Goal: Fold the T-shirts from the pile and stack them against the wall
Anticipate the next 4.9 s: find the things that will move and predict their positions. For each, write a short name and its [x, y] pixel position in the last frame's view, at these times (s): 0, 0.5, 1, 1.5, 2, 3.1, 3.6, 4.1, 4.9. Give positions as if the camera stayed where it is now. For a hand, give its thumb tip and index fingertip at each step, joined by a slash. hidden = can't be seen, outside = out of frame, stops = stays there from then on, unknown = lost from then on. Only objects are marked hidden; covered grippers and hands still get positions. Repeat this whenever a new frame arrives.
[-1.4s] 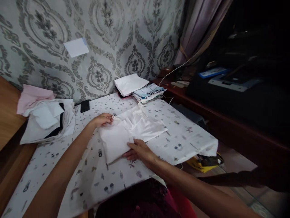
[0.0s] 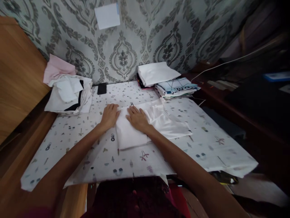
white T-shirt with striped graphic: [147, 124] [146, 124] [147, 124] [146, 125] [147, 124] [165, 122] [166, 120] [166, 120] [161, 118]
left hand: [120, 110]/[120, 107] [129, 150]/[127, 130] [116, 147]/[117, 147] [114, 156]/[122, 147] [113, 161]/[117, 157] [160, 104]/[158, 102] [177, 109]/[171, 101] [181, 112]/[173, 104] [146, 99]/[144, 102]
right hand: [127, 115]/[127, 109] [127, 115]/[127, 109] [127, 147]/[122, 140] [128, 142]/[124, 141] [128, 152]/[124, 147] unknown

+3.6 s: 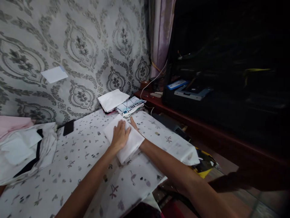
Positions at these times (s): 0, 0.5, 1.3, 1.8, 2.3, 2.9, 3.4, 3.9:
white T-shirt with striped graphic: [126, 139] [128, 138] [124, 138] [125, 137] [124, 138] [126, 139] [106, 163] [106, 163]
left hand: [129, 127]/[125, 121] [135, 127]/[129, 122] [107, 126]/[107, 128] [108, 126]/[108, 127] [124, 163]/[124, 164] [121, 144]/[121, 148] [81, 169]/[81, 166] [93, 172]/[92, 170]

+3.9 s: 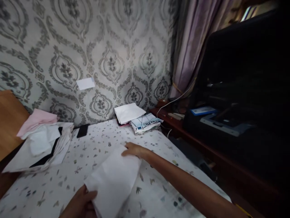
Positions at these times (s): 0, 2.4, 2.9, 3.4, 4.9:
white T-shirt with striped graphic: [113, 180] [128, 111] stops
white T-shirt with small black logo: [43, 139] hidden hidden [19, 125] [72, 127]
right hand: [123, 155]/[122, 153] [111, 154]/[110, 155] [111, 157]/[110, 157] [110, 157]/[110, 157] [105, 145]/[107, 142]

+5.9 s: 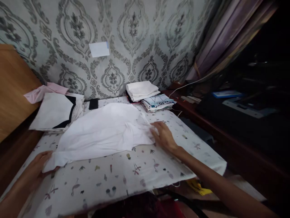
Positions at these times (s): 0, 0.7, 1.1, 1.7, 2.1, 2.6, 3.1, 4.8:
white T-shirt with small black logo: [108, 132] [106, 134] [109, 148] [111, 156] [118, 150] [130, 145] [131, 149] [134, 151]
right hand: [151, 130]/[149, 126] [139, 129]/[140, 128] [168, 179]/[160, 179] [167, 159]/[164, 158] [159, 144]/[160, 144] [175, 136]/[181, 138] [195, 155]/[191, 152] unknown

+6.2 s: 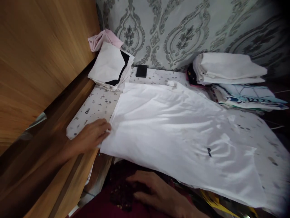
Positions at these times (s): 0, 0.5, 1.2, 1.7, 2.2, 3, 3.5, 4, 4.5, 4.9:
white T-shirt with small black logo: [177, 133] [186, 138] [176, 129] [178, 131] [180, 131] [174, 129] [173, 129] [174, 128] [166, 130] [167, 130]
left hand: [108, 132]/[111, 133] [108, 147]/[109, 149] [133, 88]/[133, 91] [130, 85]/[130, 86] [133, 97]/[134, 99] [130, 70]/[127, 72] [133, 74]/[130, 72] [144, 91]/[144, 86] [148, 86]/[147, 83] [149, 86]/[147, 83]
right hand: [132, 197]/[124, 183] [156, 166]/[147, 158] [119, 158]/[116, 147] [118, 158]/[115, 147] [120, 157]/[117, 148] [118, 151]/[116, 146] stops

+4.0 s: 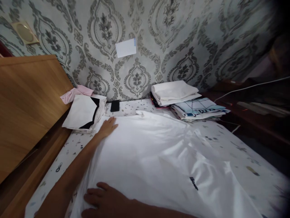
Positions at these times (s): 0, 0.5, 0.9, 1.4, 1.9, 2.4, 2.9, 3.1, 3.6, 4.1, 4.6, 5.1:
left hand: [118, 126]/[117, 120] [120, 120]/[120, 117] [121, 121]/[120, 117] [121, 120]/[120, 117] [121, 120]/[120, 117] [121, 120]/[119, 117] [120, 120]/[121, 116] [131, 123]/[135, 123] [138, 116]/[139, 115] [137, 117]/[138, 116] [123, 118]/[124, 116] [111, 118]/[112, 118]

